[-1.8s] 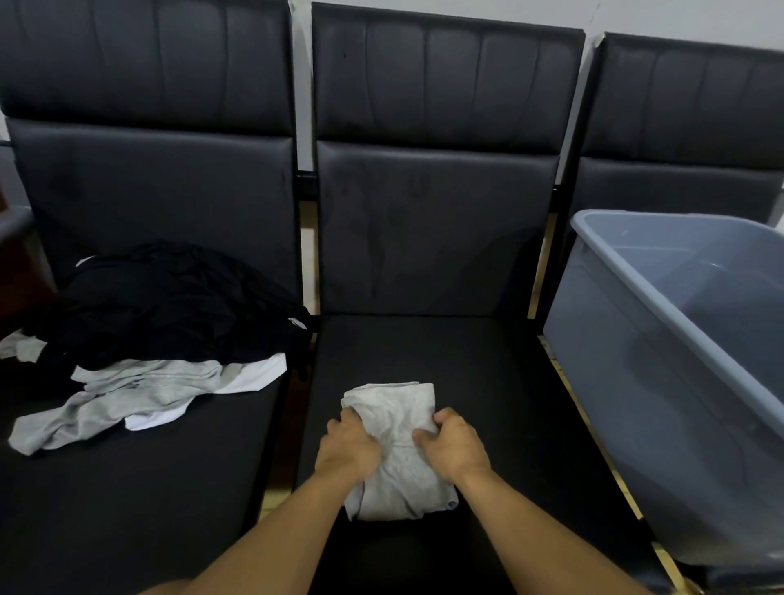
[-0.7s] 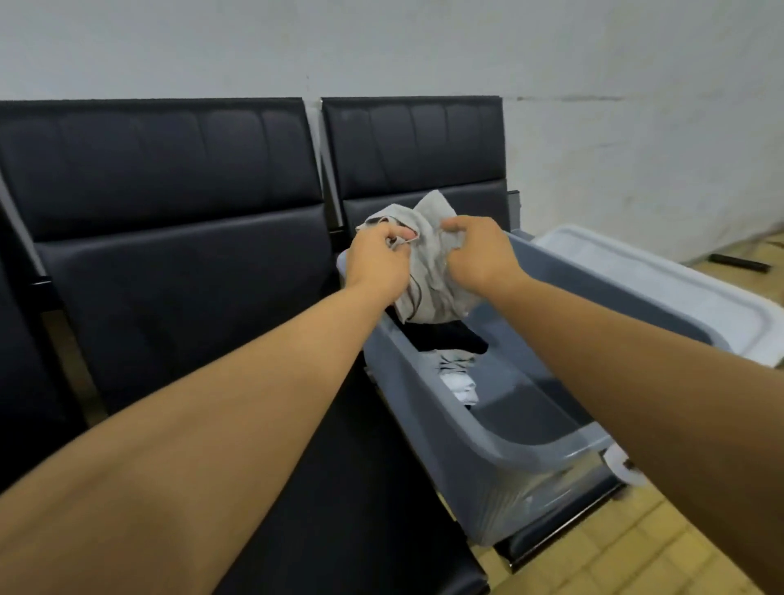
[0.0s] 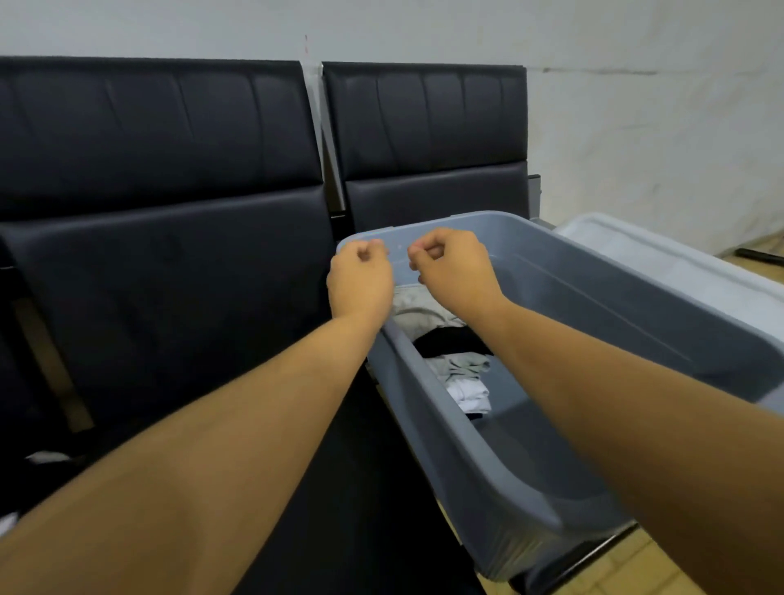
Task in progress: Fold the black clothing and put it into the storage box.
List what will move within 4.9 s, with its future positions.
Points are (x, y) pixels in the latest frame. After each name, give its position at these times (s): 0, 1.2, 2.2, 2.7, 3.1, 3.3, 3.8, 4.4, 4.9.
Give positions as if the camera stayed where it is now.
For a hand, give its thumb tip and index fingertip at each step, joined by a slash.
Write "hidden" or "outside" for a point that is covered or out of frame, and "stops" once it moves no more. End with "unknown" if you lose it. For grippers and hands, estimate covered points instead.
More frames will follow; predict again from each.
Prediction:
black tank top: outside outside outside outside (111, 378) (141, 369) (114, 389) outside outside
left hand: (372, 243)/(386, 251) outside outside outside outside outside outside outside outside
right hand: (416, 248)/(412, 257) outside outside outside (81, 79)/(94, 65) (208, 92)/(211, 86) (195, 192)/(232, 174) outside outside

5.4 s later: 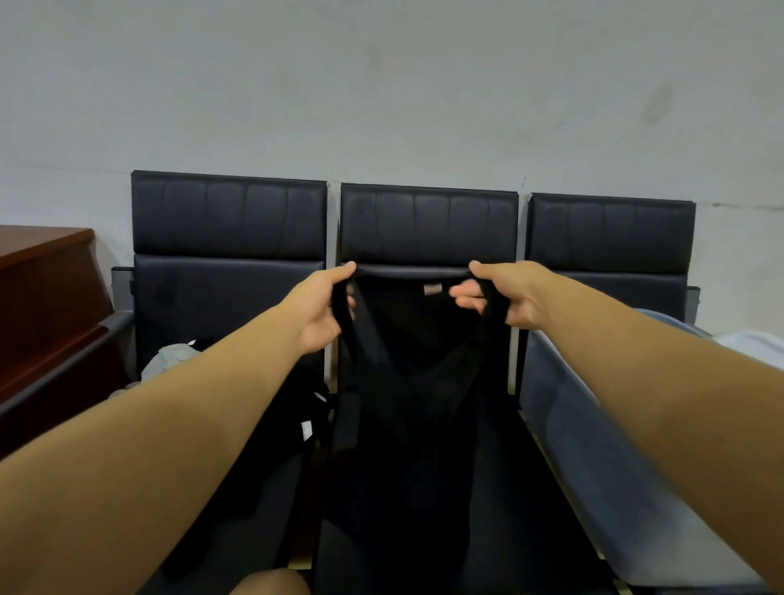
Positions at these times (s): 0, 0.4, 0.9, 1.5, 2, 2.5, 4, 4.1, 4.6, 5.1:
black tank top: (407, 405) (406, 390) (410, 386) (420, 301) (421, 360) (406, 376) (419, 464) (417, 462) (408, 468) (407, 470)
left hand: (357, 266)/(357, 278) (353, 283)/(359, 260) (357, 237)/(352, 221) (325, 132)/(307, 25) (347, 208)/(339, 116) (377, 269)/(373, 213) (390, 456)/(388, 435) (389, 454)/(390, 428) (379, 505)/(387, 499) (362, 534)/(387, 501)
right hand: (469, 266)/(460, 283) (478, 260)/(486, 240) (483, 216)/(471, 213) (511, 118)/(550, 33) (483, 193)/(497, 137) (448, 271)/(459, 228) (395, 514)/(410, 507) (392, 500)/(391, 495) (448, 525)/(439, 512) (455, 548)/(440, 522)

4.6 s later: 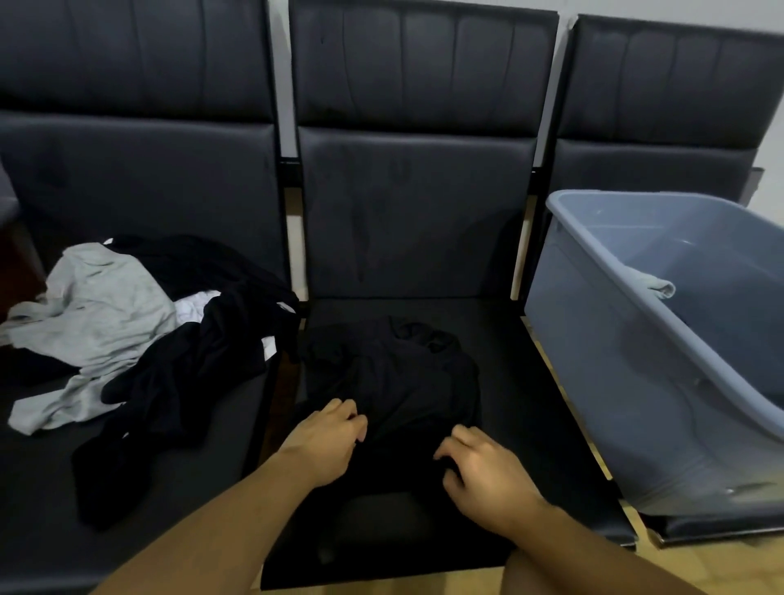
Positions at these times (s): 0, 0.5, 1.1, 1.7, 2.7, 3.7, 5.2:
black tank top: (392, 395) (390, 396) (396, 422) (398, 410) (392, 396) (389, 371) (393, 411)
left hand: (356, 437)/(366, 429) (336, 470)/(366, 432) (346, 383)/(349, 398) (386, 390)/(391, 376) (352, 391)/(333, 403) (364, 340)/(370, 328) (372, 382)/(388, 357)
right hand: (440, 463)/(428, 446) (447, 484)/(429, 453) (440, 384)/(433, 387) (412, 385)/(402, 373) (396, 423)/(440, 420) (432, 347)/(432, 371) (401, 413)/(430, 402)

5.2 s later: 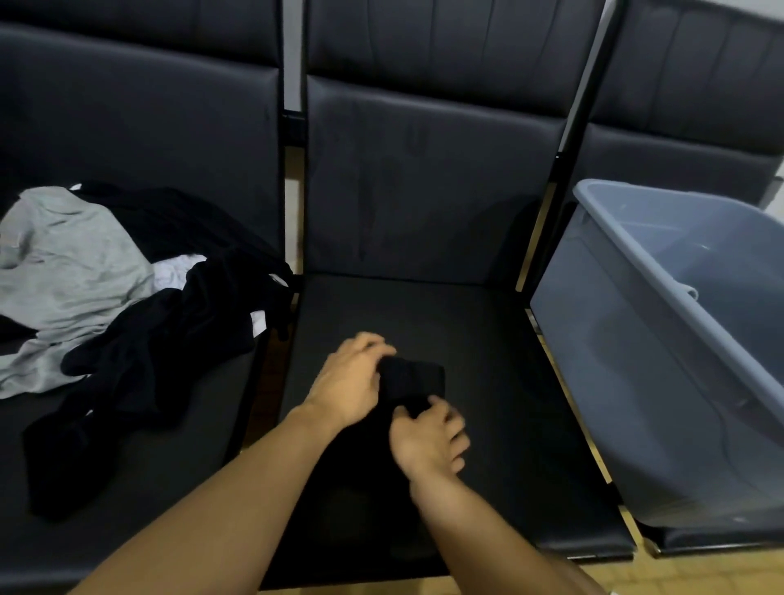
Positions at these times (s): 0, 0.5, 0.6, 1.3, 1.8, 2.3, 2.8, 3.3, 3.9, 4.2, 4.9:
black tank top: (392, 402) (404, 403) (420, 393) (740, 180) (672, 270) stops
black tank top: (153, 353) (153, 353) (153, 353) (153, 353) (153, 353) (153, 353) (162, 337) (126, 358) (226, 280) (342, 285) (484, 375)
left hand: (373, 371)/(391, 344) (383, 386)/(365, 384) (399, 370)/(380, 367) (719, 145)/(686, 159) (657, 192)/(645, 185) (424, 273)/(431, 278) (157, 368)/(120, 340) (114, 346)/(114, 333) (112, 105)/(104, 136) outside (309, 94)/(313, 172)
right hand: (403, 406)/(432, 395) (436, 395)/(443, 395) (454, 378)/(460, 372) outside (734, 224)/(718, 223) (474, 254)/(474, 254) (193, 352)/(198, 342) (102, 394)/(136, 362) (233, 207)/(290, 226) (355, 59)/(423, 86) outside

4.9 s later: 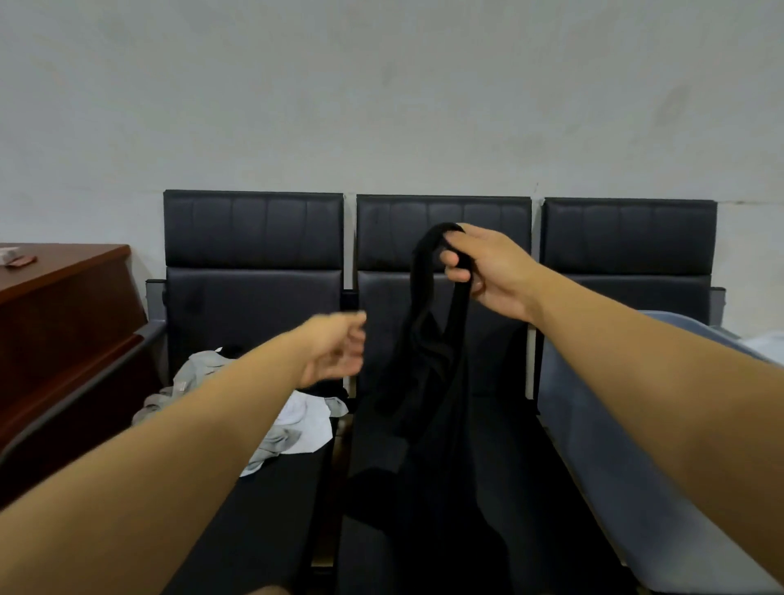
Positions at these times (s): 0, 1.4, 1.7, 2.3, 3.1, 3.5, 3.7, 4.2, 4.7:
black tank top: (435, 411) (464, 397) (481, 386) (460, 394) (418, 373) (417, 357) (412, 345) (428, 299) (498, 374)
left hand: (367, 315)/(369, 339) (403, 309)/(417, 328) (451, 344)/(468, 377) (395, 324)/(402, 331) (351, 246)/(346, 266) (359, 249)/(324, 203) (388, 241)/(349, 185) (422, 156)/(358, 62) (460, 72)/outside
right hand: (445, 233)/(437, 238) (509, 223)/(495, 242) (496, 204)/(489, 237) (531, 231)/(492, 248) (483, 241)/(492, 266) (473, 255)/(492, 198) (471, 232)/(529, 164) (493, 128)/(538, 26) (568, 68)/outside

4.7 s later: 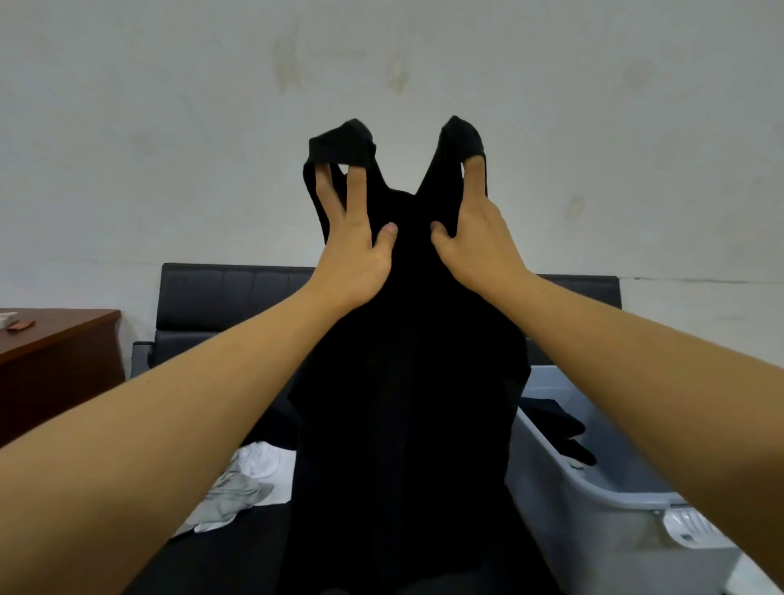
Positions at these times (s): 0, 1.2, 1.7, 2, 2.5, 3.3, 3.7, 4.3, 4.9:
black tank top: (404, 386) (368, 485) (370, 493) (395, 503) (410, 519) (394, 519) (393, 527) (393, 499) (394, 500)
left hand: (389, 225)/(355, 146) (341, 502)/(337, 513) (374, 541)/(380, 513) (409, 562)/(423, 531) (395, 522)/(388, 531) (398, 568)/(376, 558) outside (346, 467)/(355, 472) (388, 488)/(390, 486)
right hand: (448, 223)/(458, 158) (378, 509)/(383, 525) (394, 530)/(398, 511) (429, 563)/(438, 530) (467, 514)/(455, 498) (444, 594)/(439, 565) (465, 575)/(444, 560) (442, 460)/(428, 456) (407, 482)/(403, 485)

